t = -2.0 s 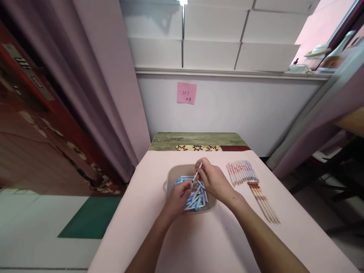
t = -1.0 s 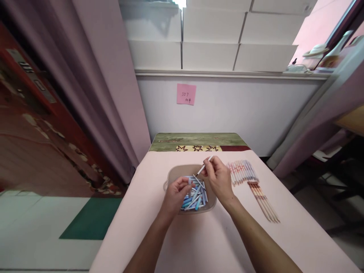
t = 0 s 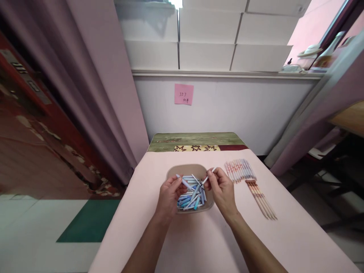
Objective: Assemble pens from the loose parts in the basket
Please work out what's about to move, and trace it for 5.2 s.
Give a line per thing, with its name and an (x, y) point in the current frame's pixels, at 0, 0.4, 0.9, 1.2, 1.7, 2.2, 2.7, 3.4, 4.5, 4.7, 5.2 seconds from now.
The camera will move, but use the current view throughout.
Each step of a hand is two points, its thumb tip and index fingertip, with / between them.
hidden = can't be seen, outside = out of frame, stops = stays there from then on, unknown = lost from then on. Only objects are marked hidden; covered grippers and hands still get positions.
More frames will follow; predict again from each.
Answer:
white pen refill: (208, 177) (218, 181) (212, 188) (214, 189) (207, 192) (201, 192) (203, 193) (205, 195) (216, 190) (220, 190) (213, 184)
lavender pen barrel: (184, 181) (185, 185) (188, 186) (188, 186) (188, 185) (184, 182) (185, 182) (191, 187) (186, 182) (183, 180) (189, 186)
left hand: (184, 178)/(183, 176) (185, 183)/(189, 179) (187, 184)/(188, 181) (188, 184)/(189, 181) (186, 183)/(186, 179) (183, 179)/(178, 177) (186, 181)/(184, 181) (193, 184)/(191, 185) (189, 185)/(190, 180) (185, 181)/(182, 173) (192, 188)/(195, 184)
right hand: (209, 173)/(208, 177) (218, 182)/(214, 180) (213, 190)/(210, 186) (216, 192)/(212, 187) (206, 195)/(201, 188) (205, 198)/(206, 186) (208, 199)/(208, 199) (207, 198)/(206, 196) (222, 189)/(222, 189) (226, 188)/(226, 188) (216, 186)/(214, 182)

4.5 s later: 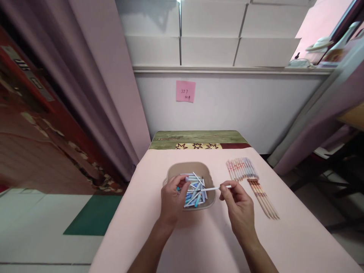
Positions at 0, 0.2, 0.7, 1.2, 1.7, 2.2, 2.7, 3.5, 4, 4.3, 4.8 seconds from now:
white pen refill: (216, 188) (219, 188) (213, 182) (214, 181) (212, 181) (210, 182) (215, 185) (220, 186) (221, 183) (219, 176) (217, 176)
lavender pen barrel: (185, 180) (183, 177) (189, 184) (189, 184) (189, 185) (190, 187) (192, 188) (197, 188) (199, 187) (199, 187) (199, 190)
left hand: (189, 182)/(190, 178) (185, 179)/(182, 170) (192, 186)/(195, 181) (192, 186)/(196, 181) (191, 187)/(195, 182) (193, 187)/(197, 184) (194, 190)/(201, 186) (197, 190)/(205, 185) (199, 188)/(207, 186) (200, 188)/(206, 186) (201, 190)/(204, 190)
right hand: (222, 187)/(222, 187) (226, 186)/(226, 186) (216, 184)/(214, 180) (216, 182)/(215, 180) (216, 181)/(214, 179) (213, 182)/(211, 179) (217, 187)/(215, 183) (224, 188)/(221, 185) (225, 182)/(224, 181) (223, 171)/(221, 173) (220, 171)/(219, 174)

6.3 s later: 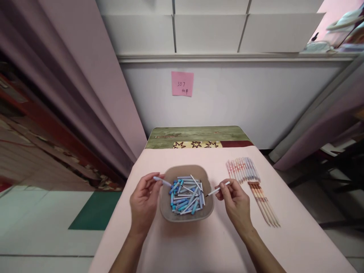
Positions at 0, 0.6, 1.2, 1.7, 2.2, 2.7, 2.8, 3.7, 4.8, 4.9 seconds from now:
white pen refill: (218, 190) (212, 208) (211, 221) (208, 230) (212, 211) (211, 194) (210, 194) (212, 191) (202, 179) (197, 181)
lavender pen barrel: (163, 181) (143, 220) (139, 226) (129, 216) (146, 202) (166, 195) (170, 193) (160, 191) (170, 180) (177, 181)
left hand: (160, 181)/(157, 174) (140, 222)/(143, 220) (141, 228)/(147, 223) (138, 216)/(135, 217) (154, 199)/(154, 201) (171, 189)/(175, 190) (174, 190)/(177, 187) (161, 189)/(162, 184) (164, 181)/(165, 180) (171, 182)/(172, 180)
right hand: (222, 185)/(221, 185) (216, 206)/(216, 204) (216, 219)/(216, 216) (212, 223)/(212, 218) (214, 207)/(214, 206) (216, 197)/(213, 193) (216, 196)/(214, 192) (218, 195)/(219, 194) (215, 179)/(214, 175) (211, 181)/(210, 176)

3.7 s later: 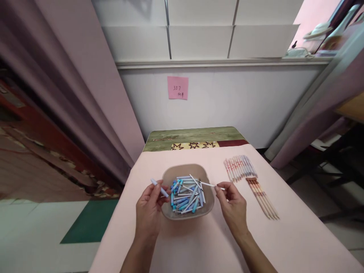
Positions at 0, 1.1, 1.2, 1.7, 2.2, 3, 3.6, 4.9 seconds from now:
white pen refill: (212, 186) (201, 173) (196, 174) (194, 173) hidden hidden hidden hidden
lavender pen barrel: (160, 188) (170, 177) (177, 178) (178, 178) (181, 181) (141, 189) (143, 195) (155, 187)
left hand: (162, 185)/(162, 182) (164, 179)/(165, 177) (171, 180)/(172, 176) (176, 179)/(176, 176) (178, 185)/(175, 184) (145, 185)/(147, 181) (156, 188)/(158, 192) (170, 183)/(167, 179)
right hand: (217, 189)/(218, 188) (213, 171)/(212, 168) (209, 173)/(208, 169) (207, 172)/(205, 169) (191, 176)/(189, 176) (194, 183)/(192, 184) (180, 185)/(176, 186) (196, 180)/(193, 182)

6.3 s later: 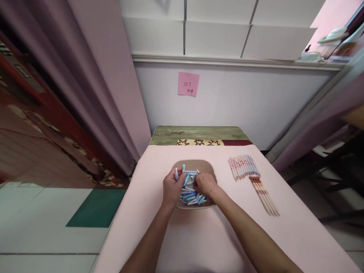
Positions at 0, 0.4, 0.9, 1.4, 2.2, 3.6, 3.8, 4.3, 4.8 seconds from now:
lavender pen barrel: (176, 174) (176, 177) (176, 178) (178, 177) (188, 191) (185, 196) (183, 191) (183, 189) (181, 191)
light blue pen top: (184, 168) (184, 171) (184, 171) (185, 171) (197, 185) (195, 187) (191, 182) (192, 181) (191, 185)
beige plastic basket: (193, 184) (193, 184) (193, 184) (193, 184) (203, 199) (209, 205) (207, 200) (208, 203) (208, 203)
left hand: (186, 174)/(185, 172) (187, 176)/(186, 173) (186, 176)/(185, 173) (188, 177)/(186, 175) (199, 190)/(198, 188) (201, 195)/(197, 190) (197, 189)/(193, 186) (198, 188)/(194, 185) (197, 191)/(195, 189)
right hand: (198, 186)/(197, 185) (197, 174)/(196, 178) (197, 180)/(195, 182) (197, 185)/(197, 183) (211, 190)/(208, 188) (229, 191)/(225, 185) (229, 195)/(225, 182) (212, 191)/(210, 192) (207, 195)/(205, 195)

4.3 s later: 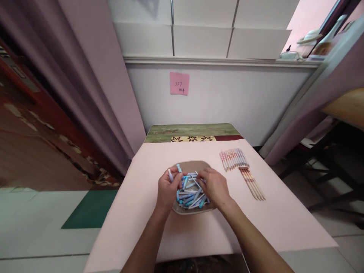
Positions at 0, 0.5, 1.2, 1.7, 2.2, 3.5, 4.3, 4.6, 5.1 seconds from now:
lavender pen barrel: (171, 176) (169, 178) (182, 184) (179, 183) (171, 180) (189, 182) (195, 185) stops
light blue pen top: (179, 168) (178, 172) (194, 179) (193, 177) (183, 173) (210, 176) (209, 181) stops
left hand: (184, 174)/(181, 172) (183, 176)/(182, 176) (196, 184)/(194, 181) (196, 183)/(194, 181) (189, 178)/(186, 175) (192, 186)/(194, 181) (194, 189)/(200, 182) stops
right hand: (200, 179)/(199, 181) (196, 185)/(195, 185) (202, 175)/(196, 175) (209, 171)/(204, 166) (199, 179)/(195, 180) (214, 175)/(212, 173) (210, 181)/(209, 179) stops

